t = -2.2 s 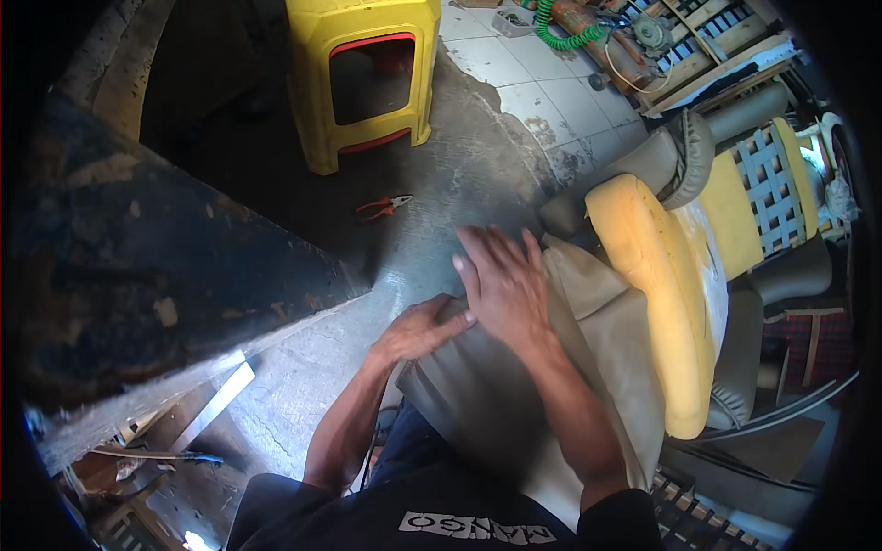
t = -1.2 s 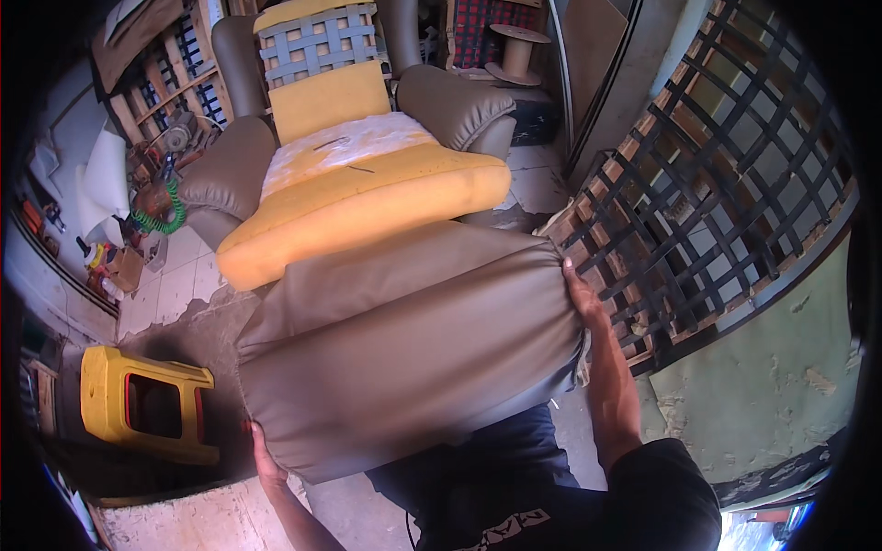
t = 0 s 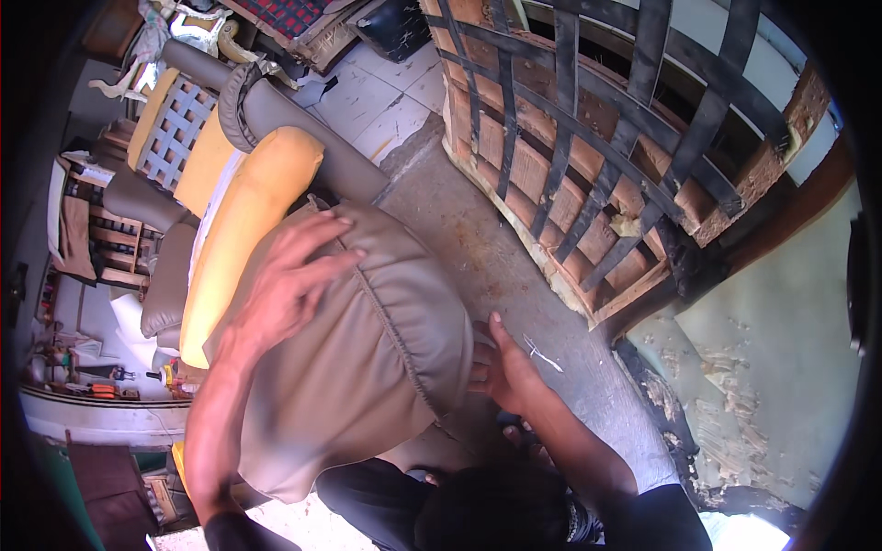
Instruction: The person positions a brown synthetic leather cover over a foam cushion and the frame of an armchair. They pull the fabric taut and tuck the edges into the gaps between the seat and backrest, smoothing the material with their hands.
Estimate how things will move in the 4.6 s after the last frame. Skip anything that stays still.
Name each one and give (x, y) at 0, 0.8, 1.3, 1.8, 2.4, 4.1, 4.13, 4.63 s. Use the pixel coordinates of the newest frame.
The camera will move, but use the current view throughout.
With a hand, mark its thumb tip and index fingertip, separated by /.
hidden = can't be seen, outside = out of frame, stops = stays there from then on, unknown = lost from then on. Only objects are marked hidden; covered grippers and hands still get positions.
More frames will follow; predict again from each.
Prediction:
brown synthetic leather cover: (345, 351) (302, 378) (300, 367) (305, 363) (298, 370) (323, 351) (324, 352) (330, 335)
left hand: (320, 263)/(342, 241) (297, 301)/(310, 285) (337, 282)/(320, 269) (358, 259)/(310, 256) (333, 263)/(285, 263) (363, 203)/(317, 225) (357, 195)/(320, 208) (339, 187)/(316, 195)
right hand: (491, 316)/(471, 331) (390, 394)/(378, 353) (415, 374)/(404, 344) (418, 366)/(409, 343) (416, 382)/(422, 369) (490, 292)/(495, 293) (485, 275)/(490, 278) (422, 182)/(427, 177)

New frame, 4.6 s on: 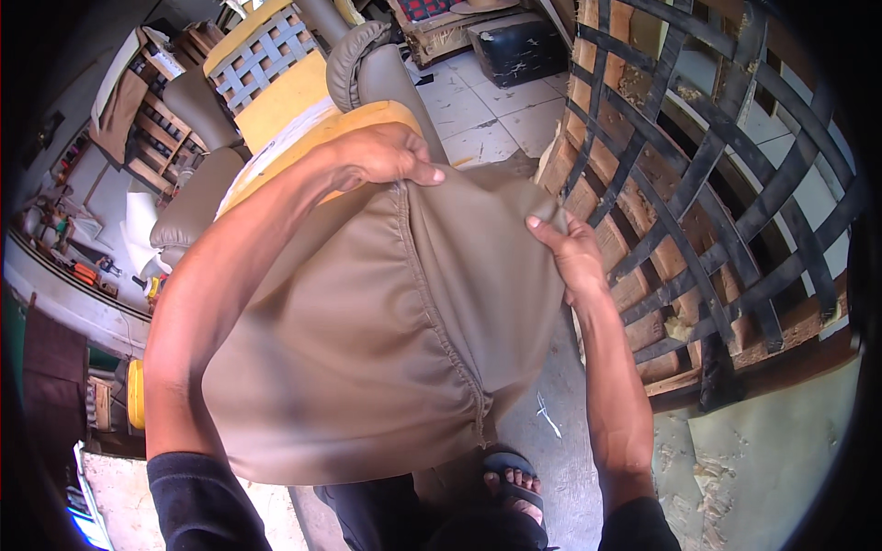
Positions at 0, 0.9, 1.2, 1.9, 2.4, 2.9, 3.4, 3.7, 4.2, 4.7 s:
brown synthetic leather cover: (372, 331) (363, 360) (351, 355) (344, 368) (336, 392) (369, 396) (363, 361) (365, 349) (370, 342) (367, 337)
left hand: (446, 186)/(415, 183) (369, 320)/(380, 297) (271, 339)/(281, 319) (326, 288)/(351, 283) (327, 300)/(357, 291) (397, 298)/(379, 272) (475, 222)/(403, 202) (480, 194)/(418, 199) (488, 185)/(429, 195) (481, 170)/(424, 189)
right hand: (527, 219)/(523, 213) (549, 227)/(539, 239) (526, 205)/(524, 211) (525, 251)/(516, 256) (505, 379)/(526, 348) (450, 408)/(461, 387) (481, 425)/(482, 407) (494, 419)/(492, 407) (489, 412)/(492, 402) (510, 441)/(509, 424)

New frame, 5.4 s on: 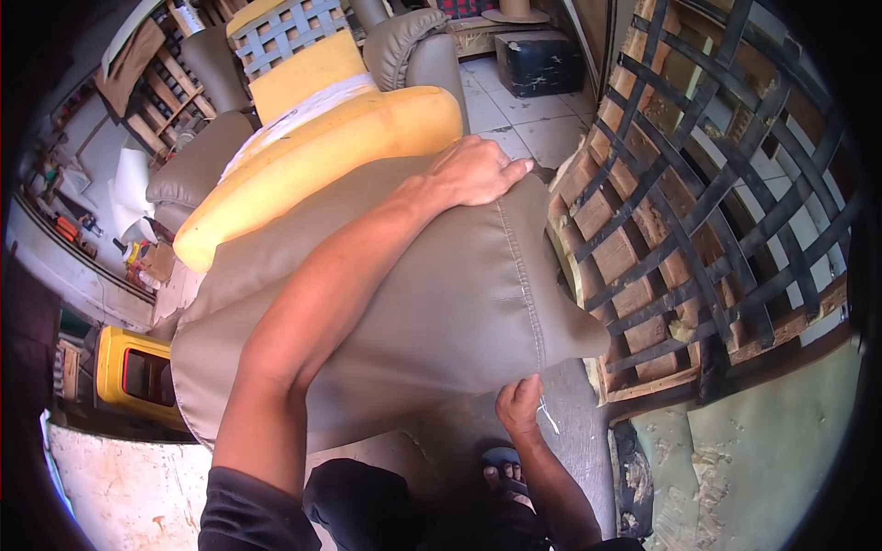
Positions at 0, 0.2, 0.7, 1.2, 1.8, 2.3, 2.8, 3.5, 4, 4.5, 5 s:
brown synthetic leather cover: (386, 314) (394, 319) (403, 306) (399, 307) (307, 356) (227, 390) (195, 394) (210, 384) (217, 391) (200, 400) (212, 402)
left hand: (526, 165)/(495, 179) (523, 198)/(516, 182) (511, 217)/(492, 184) (513, 189)/(478, 209) (227, 349)/(226, 337) (202, 413)/(200, 416) (188, 407)/(180, 410) (209, 423)/(209, 423) (219, 438)/(218, 432) (220, 448)/(208, 444) (225, 447)/(228, 439)
right hand: (513, 370)/(512, 358) (513, 374)/(512, 361) (504, 370)/(502, 360) (501, 356)/(501, 348) (591, 331)/(587, 348) (190, 340)/(187, 334) (175, 349)/(174, 346) (180, 369)/(183, 342) (181, 371)/(188, 340) (183, 366)/(183, 349) (175, 358)/(177, 325)

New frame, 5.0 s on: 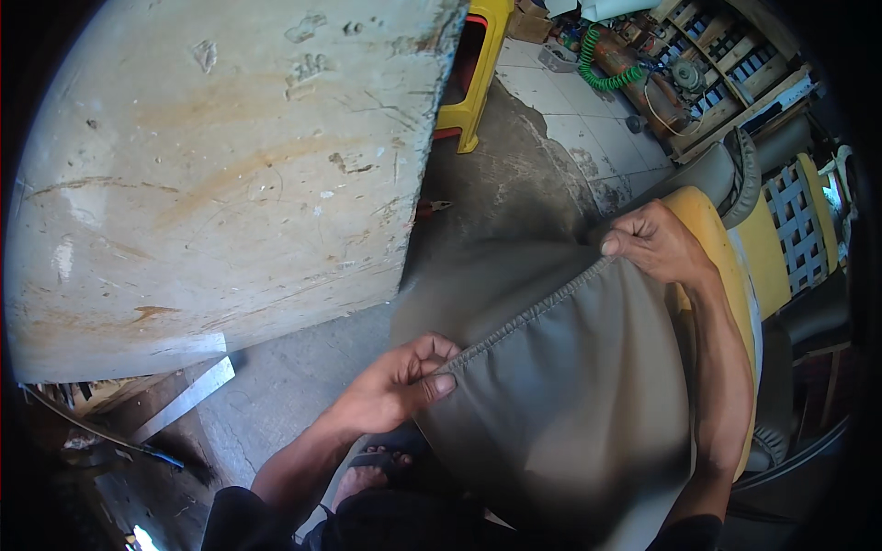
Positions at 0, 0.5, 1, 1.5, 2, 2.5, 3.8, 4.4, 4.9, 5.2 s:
brown synthetic leather cover: (565, 393) (595, 404) (616, 406) (605, 407) (599, 403) (582, 395) (571, 379) (561, 383) (581, 403) (578, 396)
left hand: (452, 380)/(460, 366) (471, 415)/(479, 393) (482, 423)/(499, 381) (486, 416)/(486, 393) (486, 426)/(489, 414) (467, 394)/(469, 394) (428, 365)/(429, 374) (448, 354)/(448, 365) (452, 354)/(455, 365) (463, 347)/(472, 356)
right hand: (597, 240)/(645, 248) (626, 316)/(623, 282) (648, 314)/(638, 290) (627, 321)/(616, 291) (635, 331)/(627, 304) (614, 299)/(620, 271) (601, 187)/(626, 231) (616, 240)/(633, 196) (583, 229)/(586, 224) (613, 221)/(606, 241)

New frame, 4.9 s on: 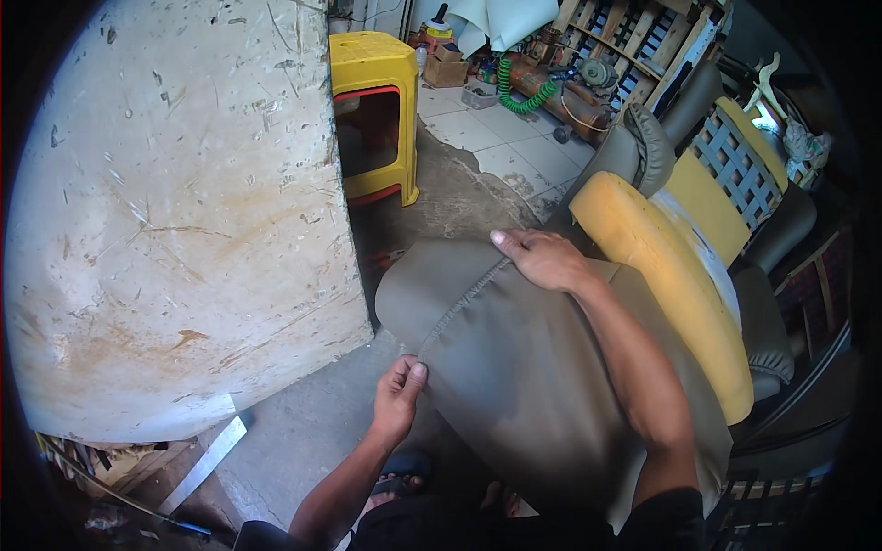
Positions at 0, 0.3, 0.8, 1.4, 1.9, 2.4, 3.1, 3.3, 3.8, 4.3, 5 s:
brown synthetic leather cover: (544, 379) (543, 376) (544, 371) (543, 390) (612, 411) (628, 435) (672, 522) (665, 511) (666, 457) (648, 447) (619, 426)
left hand: (422, 364)/(427, 375) (431, 359)/(442, 366) (442, 355)/(467, 345) (445, 353)/(425, 301) (430, 318)/(435, 282) (631, 400)/(641, 375) (674, 544)/(679, 537) (674, 540)/(681, 533) (675, 542)/(677, 533) (623, 325)/(614, 286) (642, 379)/(598, 358)
right hand: (498, 235)/(508, 233) (525, 222)/(534, 242) (538, 224)/(543, 245) (503, 281)/(524, 239) (677, 493)/(698, 482) outside outside outside outside (684, 526)/(696, 518) (690, 447)/(682, 441)

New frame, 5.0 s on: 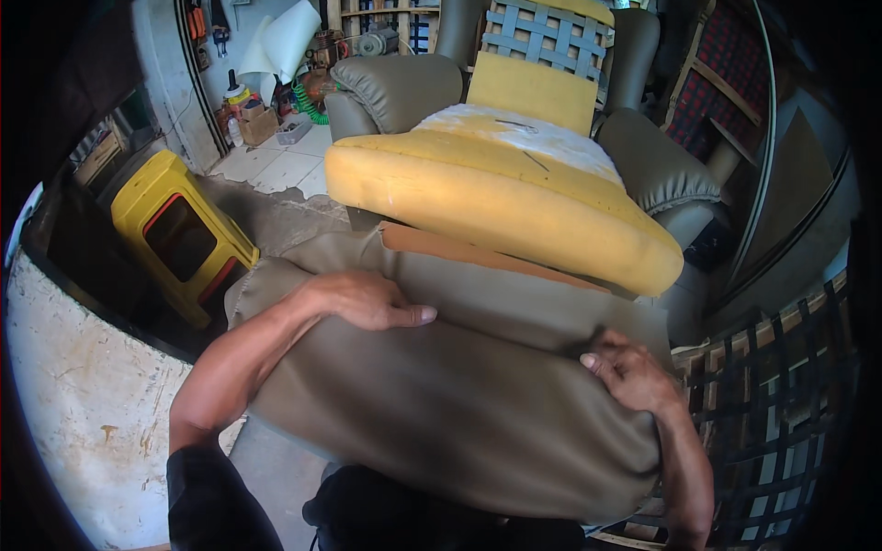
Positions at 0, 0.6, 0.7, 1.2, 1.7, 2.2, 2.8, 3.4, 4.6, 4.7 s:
brown synthetic leather cover: (455, 379) (457, 396) (456, 394) (449, 391) (404, 387) (420, 395) (488, 409) (500, 406) stops
left hand: (436, 320)/(405, 318) (390, 293)/(366, 305) (356, 276)/(324, 288) (291, 256)/(281, 256) (216, 366)/(234, 355) (236, 355)/(227, 326) (297, 251)/(291, 268) (293, 255)/(281, 268) stops
right hand: (588, 360)/(588, 352) (588, 354)/(599, 362) (590, 351)/(610, 371) (660, 360)/(659, 363) (681, 437)/(690, 421) (655, 459)/(672, 426) (674, 402)/(681, 375) (669, 402)/(689, 380) (668, 404)/(680, 383) (668, 404)/(680, 383)

